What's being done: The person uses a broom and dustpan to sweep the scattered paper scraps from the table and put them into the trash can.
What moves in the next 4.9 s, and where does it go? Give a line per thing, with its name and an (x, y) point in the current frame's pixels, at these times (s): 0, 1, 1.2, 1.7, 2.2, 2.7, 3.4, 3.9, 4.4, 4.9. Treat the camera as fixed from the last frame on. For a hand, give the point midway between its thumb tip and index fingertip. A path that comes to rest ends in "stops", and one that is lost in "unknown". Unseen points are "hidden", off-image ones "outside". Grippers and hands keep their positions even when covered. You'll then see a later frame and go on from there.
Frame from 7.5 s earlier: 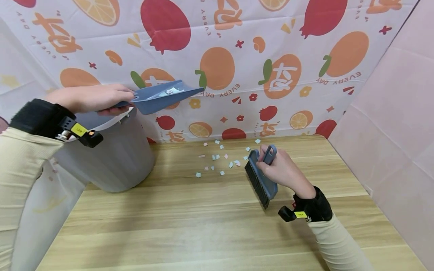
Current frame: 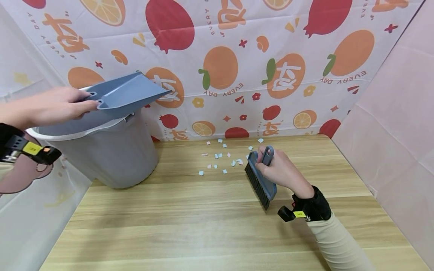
blue-gray plastic dustpan: (129, 93) (175, 115) (181, 125) (193, 149) (203, 173) (209, 193) (214, 202) stops
blue-gray hand broom: (261, 178) (262, 178) (262, 178) (262, 178) (261, 179) (261, 178) (261, 179) (276, 170) (276, 151) (270, 140)
left hand: (80, 107) (133, 126) (141, 135) (158, 160) (172, 183) (182, 202) (189, 211) stops
right hand: (258, 166) (259, 166) (259, 166) (259, 167) (258, 167) (257, 167) (258, 168) (275, 158) (283, 150) (279, 148)

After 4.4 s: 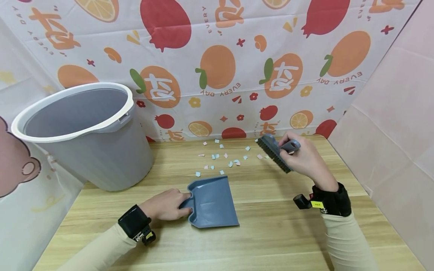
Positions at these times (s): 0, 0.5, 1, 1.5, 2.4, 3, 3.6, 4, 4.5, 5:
blue-gray hand broom: (274, 151) (268, 141) (263, 142) (262, 145) (261, 157) (250, 146) (238, 157) (240, 161) (250, 174) (251, 173)
bunch of pastel paper scraps: (238, 159) (238, 159) (238, 159) (238, 159) (241, 160) (245, 161) (242, 168) (240, 173) (237, 179) (253, 180)
right hand: (281, 151) (277, 148) (269, 150) (270, 153) (269, 160) (262, 155) (247, 168) (253, 167) (262, 175) (266, 173)

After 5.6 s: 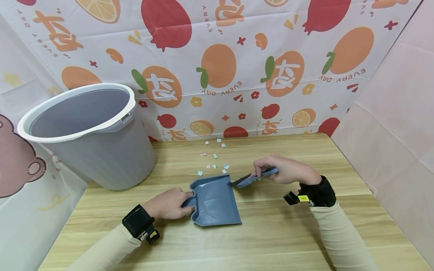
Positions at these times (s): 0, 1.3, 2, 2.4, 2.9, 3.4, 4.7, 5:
blue-gray hand broom: (250, 178) (285, 168) (278, 175) (278, 177) (275, 178) (258, 182) (233, 184) (236, 178)
bunch of pastel paper scraps: hidden (262, 181) (257, 183) (257, 183) (256, 183) (246, 190) (213, 203) (214, 203)
right hand: (265, 179) (279, 161) (271, 164) (269, 166) (266, 168) (251, 172) (231, 173) (236, 167)

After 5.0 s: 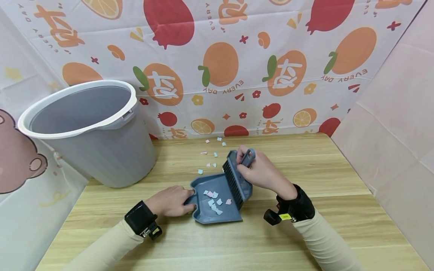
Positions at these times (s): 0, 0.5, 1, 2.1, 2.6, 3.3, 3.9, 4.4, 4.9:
blue-gray plastic dustpan: (215, 199) (214, 199) (215, 198) (215, 196) (213, 187) (209, 170) (202, 148) (192, 136) (161, 112)
blue-gray hand broom: (237, 177) (250, 175) (265, 172) stops
bunch of pastel paper scraps: (214, 201) (214, 202) (214, 201) (215, 198) (214, 190) (210, 173) (203, 152) (196, 138) (166, 111)
left hand: (187, 209) (187, 209) (188, 209) (188, 204) (187, 196) (179, 179) (168, 158) (157, 144) (120, 122)
right hand: (237, 166) (250, 165) (267, 161) stops

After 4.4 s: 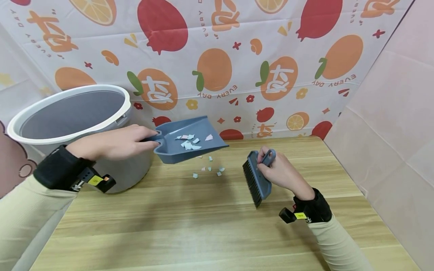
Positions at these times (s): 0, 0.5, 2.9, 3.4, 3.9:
blue-gray plastic dustpan: (186, 140) (155, 116) hidden hidden (54, 99)
bunch of pastel paper scraps: (191, 142) (160, 115) hidden hidden (77, 120)
left hand: (151, 148) (113, 126) unknown

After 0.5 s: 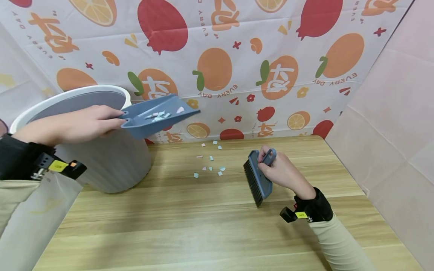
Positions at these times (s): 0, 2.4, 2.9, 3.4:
blue-gray plastic dustpan: (155, 116) hidden hidden (55, 100)
bunch of pastel paper scraps: (161, 115) hidden hidden (79, 120)

